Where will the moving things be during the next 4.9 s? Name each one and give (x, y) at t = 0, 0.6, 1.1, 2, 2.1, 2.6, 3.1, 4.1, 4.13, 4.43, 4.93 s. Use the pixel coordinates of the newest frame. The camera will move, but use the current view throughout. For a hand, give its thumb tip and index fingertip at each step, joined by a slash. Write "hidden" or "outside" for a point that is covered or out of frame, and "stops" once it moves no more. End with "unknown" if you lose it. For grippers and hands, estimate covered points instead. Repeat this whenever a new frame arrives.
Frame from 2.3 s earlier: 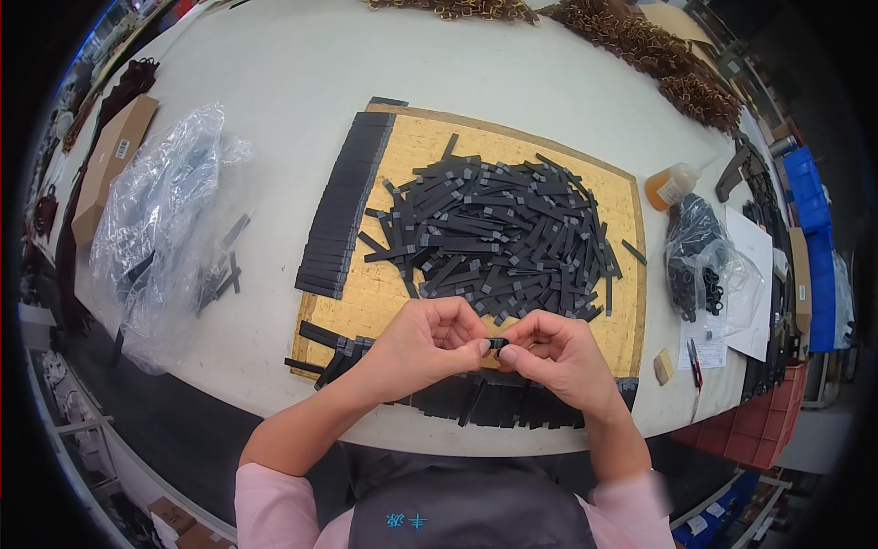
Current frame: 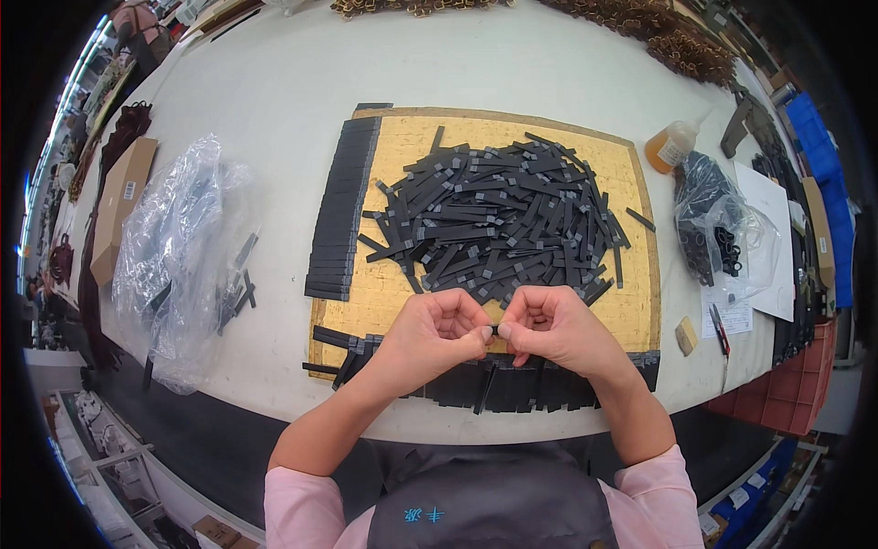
short black leather strip: (495, 329) (503, 331) (508, 333) (510, 326) (508, 331) (508, 336) (506, 331) (493, 305) (492, 307) (490, 307) (496, 301)
left hand: (491, 336)/(485, 330) (495, 343)/(494, 332) (489, 342)/(495, 329) (485, 334)/(498, 321) (486, 336)/(498, 324) (496, 344)/(505, 327) (488, 332)/(502, 314) (482, 317)/(482, 305) stops
right hand: (498, 331)/(506, 336) (514, 342)/(519, 332) (520, 342)/(519, 326) (514, 339)/(522, 326) (512, 339)/(522, 327) (512, 336)/(518, 333) (518, 332)/(516, 316) (500, 319)/(503, 312) (499, 319)/(503, 314) (494, 309)/(504, 306) (502, 307)/(505, 301)

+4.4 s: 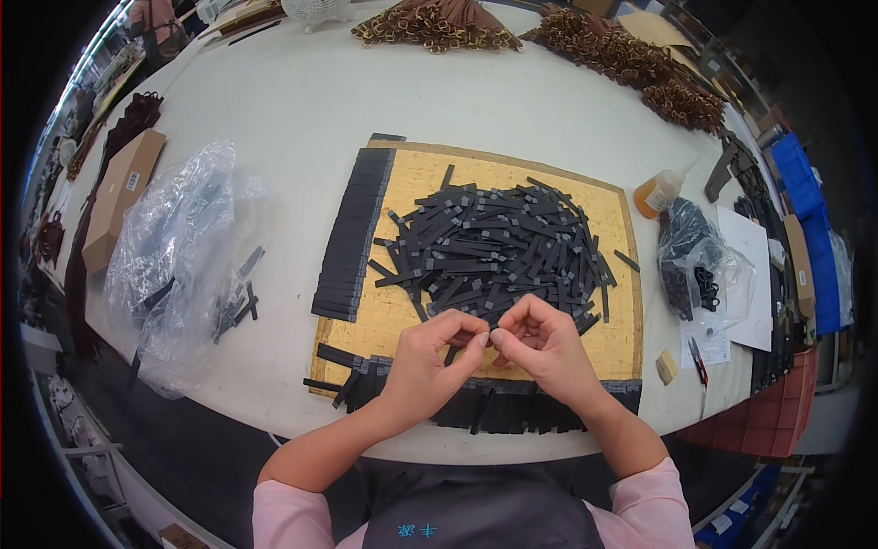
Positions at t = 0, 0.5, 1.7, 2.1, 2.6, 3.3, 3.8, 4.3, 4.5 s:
short black leather strip: (491, 334) (496, 329) (510, 338) (549, 334) (708, 275) hidden hidden hidden hidden
small bunch of black strips: (333, 313) (333, 313) (333, 313) (333, 313) (333, 313) (327, 323) (357, 363) (496, 347) (472, 329)
left hand: (485, 342)/(484, 335) (487, 342)/(484, 332) (501, 352)/(497, 338) (489, 356)/(491, 343) (266, 248)/(271, 238) (323, 304)/(315, 315) (358, 322)/(341, 326) (517, 347)/(537, 307) (487, 313)/(517, 275)
right hand: (494, 335)/(503, 333) (501, 334)/(504, 329) (517, 344)/(519, 341) (567, 329)/(572, 323) (697, 285)/(692, 285) (474, 355)/(479, 349) (469, 327)/(457, 316) (506, 347)/(500, 350) (532, 318)/(521, 326)

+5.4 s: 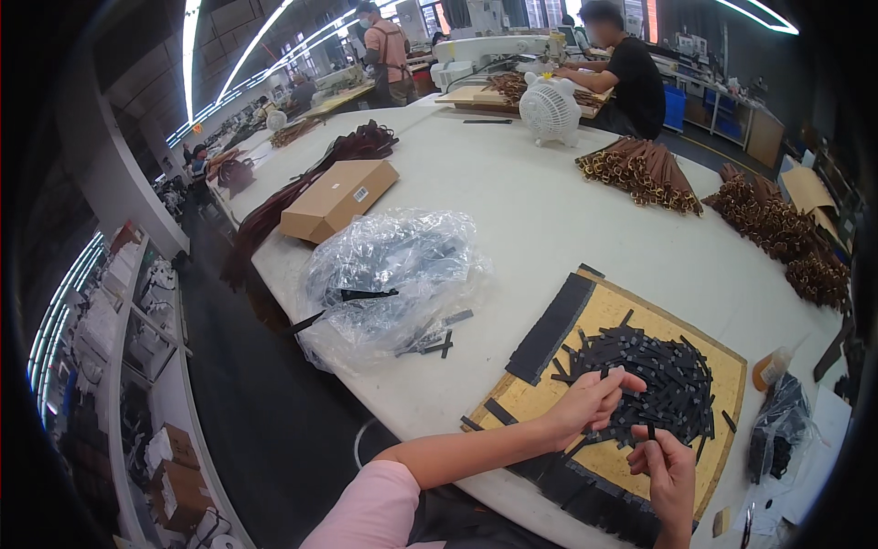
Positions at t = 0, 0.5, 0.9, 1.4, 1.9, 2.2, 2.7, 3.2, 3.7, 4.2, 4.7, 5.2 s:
short black leather strip: (650, 432) (629, 439) (623, 451) (620, 463) (630, 443) (631, 447) (631, 444) (625, 454) (619, 452) (616, 448) stops
small bunch of black strips: (602, 380) (602, 419) (608, 433) (615, 431) (607, 428) (607, 434) (601, 421) stops
left hand: (624, 371)/(637, 387) (627, 432)/(615, 437) (621, 449)/(627, 444) (617, 456)/(625, 455) (616, 446)/(621, 437) (615, 445)/(622, 438) (616, 445)/(616, 441) (615, 450)/(611, 449) (613, 453)/(607, 452) (610, 448)/(606, 447) stops
right hand: (653, 440)/(640, 436) (643, 440)/(637, 447) (631, 450)/(633, 455) (631, 455)/(618, 457) (632, 454)/(636, 436) (628, 456)/(634, 443) (644, 448)/(639, 440) (637, 455)/(626, 446) (625, 455)/(626, 447) (622, 450)/(622, 451) stops

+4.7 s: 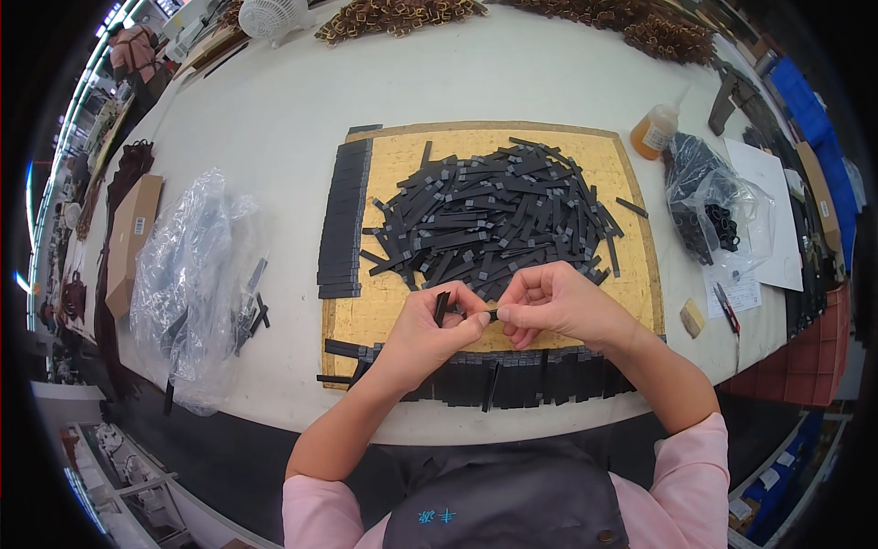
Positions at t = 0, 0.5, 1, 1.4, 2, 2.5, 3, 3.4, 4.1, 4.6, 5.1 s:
short black leather strip: (492, 316) (492, 314) (492, 313) (498, 314) (510, 329) (514, 330) (517, 329) (516, 331) (516, 327) stops
small bunch of black strips: (440, 307) (441, 307) (439, 308) (446, 326) (458, 339) (464, 357) (473, 361) (479, 366) (478, 360) (480, 357) (473, 351)
left hand: (487, 320)/(482, 319) (485, 318)/(480, 317) (485, 317)/(479, 317) (488, 328)/(483, 320) (497, 342)/(497, 330) (494, 341)/(504, 328) (484, 344)/(509, 323) (479, 349)/(505, 327) (477, 347)/(503, 323) (478, 348)/(503, 324) (477, 342)/(499, 318)
right hand: (502, 315)/(505, 317) (497, 312)/(504, 315) (499, 314)/(503, 317) (505, 325)/(513, 315) (516, 340)/(522, 323) (527, 338)/(524, 323) (525, 334)/(527, 319) (525, 335)/(527, 322) (522, 338)/(524, 323) (516, 337)/(526, 327) (518, 334)/(514, 321)

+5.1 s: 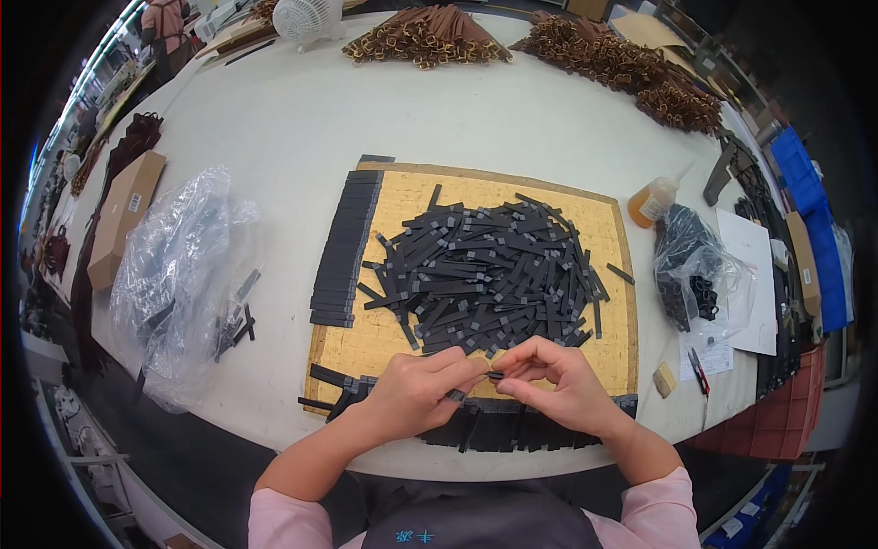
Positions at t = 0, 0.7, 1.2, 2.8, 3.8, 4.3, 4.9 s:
short black leather strip: (495, 375) (491, 380) (492, 359) (464, 362) (492, 336) (490, 334) (484, 339)
small bunch of black strips: (457, 395) (470, 408) (468, 373) (419, 376) (456, 356) (446, 350) (429, 345)
left hand: (461, 387)/(486, 368) (452, 395)/(483, 378) (473, 373)/(479, 352) (456, 374)/(460, 354) (481, 337)/(494, 322) (478, 350)/(477, 334) (479, 343)/(475, 339)
right hand: (502, 384)/(499, 371) (500, 384)/(504, 376) (499, 356)/(506, 356) (462, 361)/(461, 367) (494, 333)/(497, 338) (496, 347)/(499, 332) (494, 350)/(496, 337)

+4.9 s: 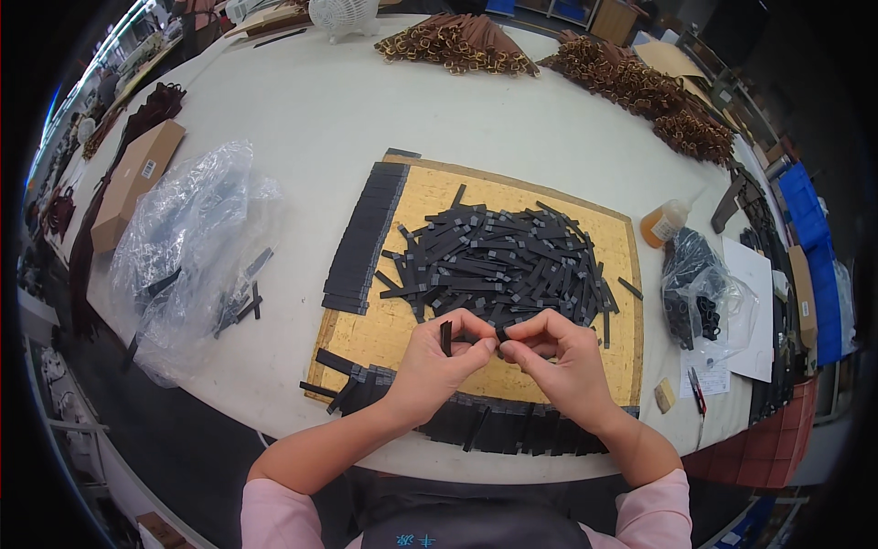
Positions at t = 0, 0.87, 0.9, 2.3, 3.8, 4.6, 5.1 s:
small bunch of black strips: (446, 338) (447, 327) (448, 327) (442, 340) (446, 346) (450, 355) (452, 354)

